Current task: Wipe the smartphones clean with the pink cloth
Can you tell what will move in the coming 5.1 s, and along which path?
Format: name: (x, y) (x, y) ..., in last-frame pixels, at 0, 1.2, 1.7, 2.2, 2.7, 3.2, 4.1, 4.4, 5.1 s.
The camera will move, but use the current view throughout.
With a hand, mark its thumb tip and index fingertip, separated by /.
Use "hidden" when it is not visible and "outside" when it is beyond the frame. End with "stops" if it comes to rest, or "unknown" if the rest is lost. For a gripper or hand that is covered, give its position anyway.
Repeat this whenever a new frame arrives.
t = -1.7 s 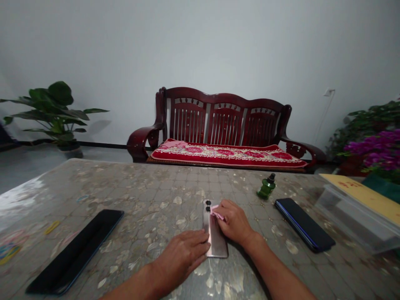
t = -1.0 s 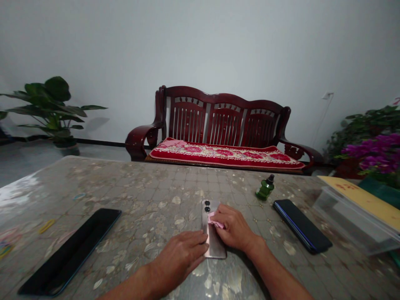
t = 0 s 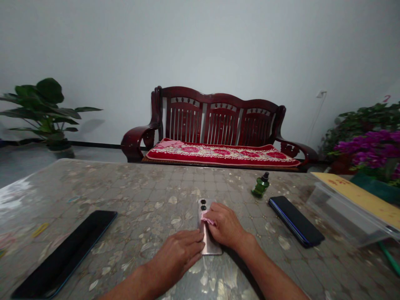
pink cloth: (208, 218) (207, 205) (210, 205) (211, 206) (203, 214) (207, 217) (223, 207) (232, 201) (232, 201)
left hand: (205, 253)/(210, 249) (205, 253)/(208, 251) (204, 253)/(208, 250) (204, 253)/(208, 251) (204, 252)/(209, 250) (204, 252)/(209, 250) (197, 248)/(210, 241) (191, 232)/(213, 208) (197, 232)/(201, 206)
right hand: (210, 221)/(208, 225) (211, 206)/(203, 207) (213, 205)/(207, 209) (213, 207)/(208, 211) (208, 217)/(202, 220) (212, 221)/(205, 224) (222, 209)/(214, 207) (228, 201)/(224, 198) (229, 200)/(225, 197)

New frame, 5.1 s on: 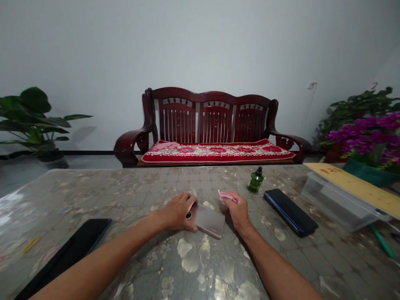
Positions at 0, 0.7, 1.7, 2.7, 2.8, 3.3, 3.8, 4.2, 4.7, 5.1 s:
silver-pink smartphone: (205, 219) (196, 216) (198, 216) stops
pink cloth: (227, 197) (208, 213) (203, 211) (208, 204) (202, 206) (199, 206) (194, 210) (195, 211) (192, 213) (204, 208)
left hand: (193, 231)/(197, 205) (181, 230)/(185, 207) (183, 231)/(185, 201) (186, 234)/(188, 202) (187, 233)/(188, 201) (187, 235)/(189, 200) stops
right hand: (223, 197)/(219, 195) (209, 219)/(204, 218) (208, 216)/(202, 217) (212, 208)/(207, 209) (206, 210)/(201, 212) (204, 208)/(198, 211) (199, 213)/(193, 215) (201, 217)/(193, 220) (200, 218)/(191, 221) (210, 212)/(204, 214)

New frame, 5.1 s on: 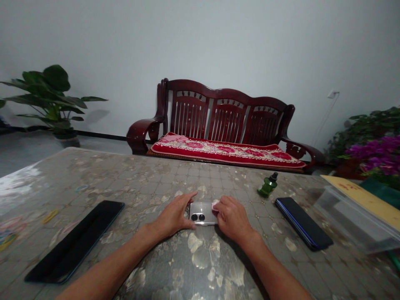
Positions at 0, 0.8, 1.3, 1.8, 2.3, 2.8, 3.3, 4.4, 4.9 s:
pink cloth: (215, 206) (201, 207) (195, 207) (217, 205) (225, 206) (226, 205) (228, 212) (218, 217) (219, 214)
left hand: (196, 230)/(198, 194) (195, 230)/(198, 192) (196, 229)/(197, 190) (196, 229)/(198, 192) (196, 226)/(198, 197) (195, 224)/(198, 199) (195, 224)/(197, 205) stops
right hand: (221, 211)/(214, 212) (206, 211)/(200, 213) (201, 212)/(195, 216) (222, 209)/(216, 212) (230, 211)/(222, 211) (232, 212)/(224, 211) (232, 215)/(228, 219) (224, 224)/(217, 224) (224, 221)/(218, 220)

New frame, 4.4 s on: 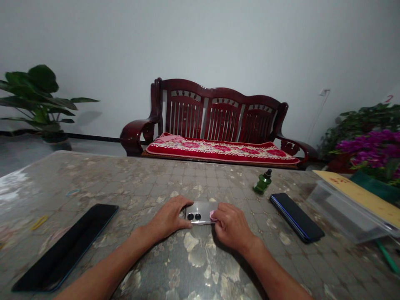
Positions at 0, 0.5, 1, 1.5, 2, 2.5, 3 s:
pink cloth: (214, 216) (215, 213) (212, 212) (213, 212) (213, 208) (210, 209) (212, 204)
right hand: (220, 222)/(214, 222) (220, 219)/(214, 219) (217, 221)/(211, 219) (217, 218)/(210, 217) (217, 213)/(210, 214) (212, 213)/(208, 215) (215, 210)/(210, 212)

